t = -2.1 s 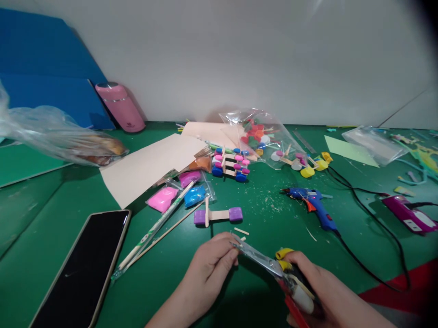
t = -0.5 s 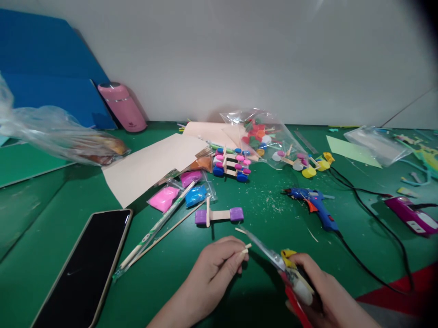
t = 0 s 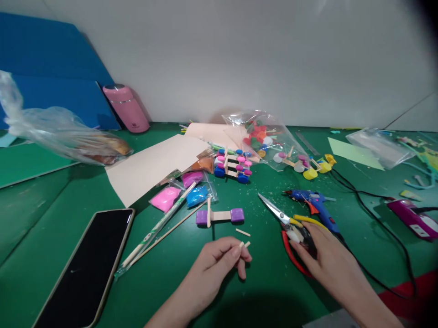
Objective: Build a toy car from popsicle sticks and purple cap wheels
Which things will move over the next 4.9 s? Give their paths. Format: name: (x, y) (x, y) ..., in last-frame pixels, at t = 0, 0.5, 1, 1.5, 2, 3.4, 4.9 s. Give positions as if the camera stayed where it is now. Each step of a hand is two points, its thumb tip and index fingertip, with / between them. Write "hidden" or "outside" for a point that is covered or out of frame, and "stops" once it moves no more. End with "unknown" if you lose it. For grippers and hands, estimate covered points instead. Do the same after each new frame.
short wooden dowel piece: (246, 246) (247, 248) (232, 242) hidden hidden (245, 247) (242, 241)
short wooden dowel piece: (243, 232) (243, 232) (243, 232) (244, 231) hidden (249, 247) (244, 240)
left hand: (242, 245)/(251, 263) (243, 245)/(249, 263) (231, 243)/(237, 252) (235, 248)/(237, 242) (241, 239)/(244, 243) (248, 243)/(243, 259) (247, 242)/(245, 256)
right hand: (294, 241)/(299, 224) (276, 245)/(273, 231) (256, 233)/(250, 235) (252, 234)/(248, 236) (256, 231)/(252, 224) (244, 239)/(247, 244) (240, 237)/(245, 241)

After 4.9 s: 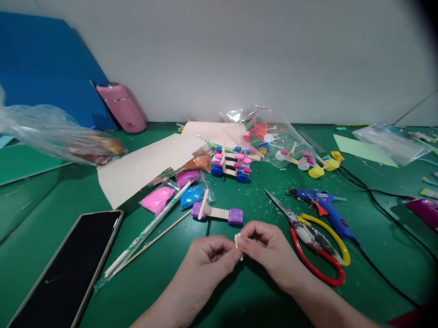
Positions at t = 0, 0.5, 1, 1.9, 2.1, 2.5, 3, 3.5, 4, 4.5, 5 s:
scissors with red and yellow handles: (301, 229) (301, 229) (301, 229) (301, 229) (301, 229) (303, 230) (287, 268) (273, 284) (271, 291) (273, 295) (276, 296)
short wooden dowel piece: (239, 248) (239, 246) (238, 248) (232, 250) (227, 249) (227, 246) (225, 241) (222, 242) hidden hidden hidden
short wooden dowel piece: (240, 247) (241, 245) (241, 247) (235, 249) (230, 247) (230, 244) (228, 240) hidden hidden hidden hidden
left hand: (245, 248)/(243, 265) (240, 257)/(243, 275) (243, 261)/(240, 278) (242, 253)/(244, 261) (233, 246)/(235, 254) (234, 242)/(236, 255) (221, 249)/(232, 246) (214, 253)/(227, 248) (217, 260)/(230, 252) (218, 264)/(231, 254) (220, 273)/(234, 265)
right hand: (236, 243)/(242, 248) (234, 254)/(240, 253) (234, 256)/(241, 256) (255, 236)/(248, 229) (303, 232)/(298, 221) (321, 252)/(316, 228) (290, 290)/(283, 248) (276, 315)/(273, 258) (271, 318)/(268, 264) (267, 320)/(268, 282) outside/(272, 280)

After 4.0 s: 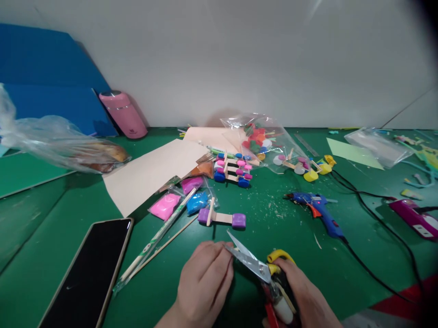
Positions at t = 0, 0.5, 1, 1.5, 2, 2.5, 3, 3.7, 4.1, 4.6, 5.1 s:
scissors with red and yellow handles: (273, 286) (275, 290) (277, 295) (282, 296) (284, 301) (281, 291) (276, 282) (272, 272) (272, 276) (272, 279) (270, 280)
left hand: (227, 262)/(239, 255) (230, 266)/(240, 257) (231, 273)/(243, 266) (239, 274)/(250, 270) (240, 279)/(253, 275) (236, 269)/(249, 266) (232, 263)/(245, 258) (228, 253)/(239, 252) (226, 256)/(238, 253) (227, 261)/(239, 252) (224, 261)/(236, 252)
right hand: (273, 310)/(270, 263) (271, 312)/(271, 279) (275, 321)/(274, 277) (276, 320)/(280, 278) (277, 324)/(282, 286) (275, 315)/(278, 278) (271, 302)/(273, 274) (268, 294)/(271, 280) (274, 302)/(276, 285) (276, 308)/(275, 285) (271, 309)/(276, 291)

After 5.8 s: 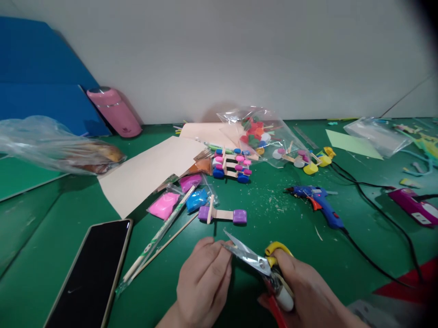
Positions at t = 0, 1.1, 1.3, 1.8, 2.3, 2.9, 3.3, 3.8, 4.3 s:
scissors with red and yellow handles: (274, 277) (282, 274) (289, 259) (291, 221) stops
short wooden dowel piece: hidden (232, 248) (237, 248) (236, 250) (231, 252) (232, 249) (220, 241) (228, 242) (240, 245)
short wooden dowel piece: hidden hidden (239, 248) (239, 250) (233, 251) (234, 249) (222, 241) (230, 242) hidden
left hand: (224, 261)/(236, 252) (233, 255)/(243, 256) (237, 254)/(244, 251) (241, 246)/(244, 250) (236, 249)/(237, 255) (240, 242)/(242, 248) (228, 237)/(228, 243) (234, 236)/(237, 245) (251, 244)/(255, 261)
right hand: (270, 296)/(275, 284) (280, 295)/(284, 282) (282, 273)/(284, 257) (277, 249)/(273, 226) (236, 260)/(225, 239) (250, 247)/(242, 212) (241, 224)/(232, 202) (244, 227)/(235, 208) (244, 240)/(244, 249)

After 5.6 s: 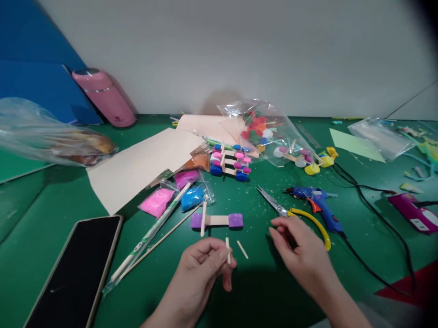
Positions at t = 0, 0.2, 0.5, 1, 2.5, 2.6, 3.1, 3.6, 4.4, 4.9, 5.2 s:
blue hot glue gun: (315, 197) (315, 197) (317, 199) (340, 190) (269, 221) (270, 221) (271, 222) (287, 211) (316, 253) (310, 247) (310, 247)
short wooden dowel piece: (228, 251) (229, 249) (234, 247) (236, 236) (253, 269) (253, 269) (253, 269) (245, 257) (237, 246) stops
left hand: (231, 247)/(231, 258) (231, 246)/(230, 258) (236, 245)/(235, 258) (239, 234)/(238, 244) (254, 261)/(255, 271) (254, 261)/(255, 271) (254, 262)/(255, 270) (248, 255)/(247, 265) (239, 244)/(237, 251) stops
right hand: (273, 232)/(271, 227) (299, 238)/(299, 222) (320, 216)/(330, 204) (337, 209)/(333, 208) (248, 248)/(251, 253) (247, 250)/(252, 255) (247, 251)/(252, 258) (268, 237)/(264, 235) (310, 283)/(297, 264) (306, 275)/(294, 262) (310, 277)/(298, 267)

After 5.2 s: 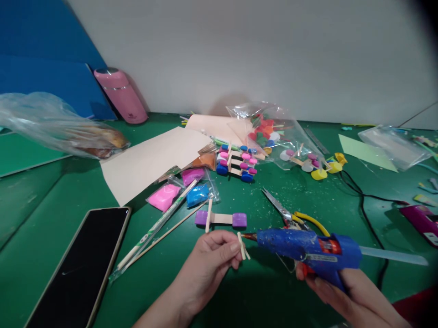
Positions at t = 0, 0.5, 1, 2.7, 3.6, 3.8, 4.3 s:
blue hot glue gun: (315, 251) (315, 251) (317, 252) hidden (323, 270) (323, 271) (333, 215)

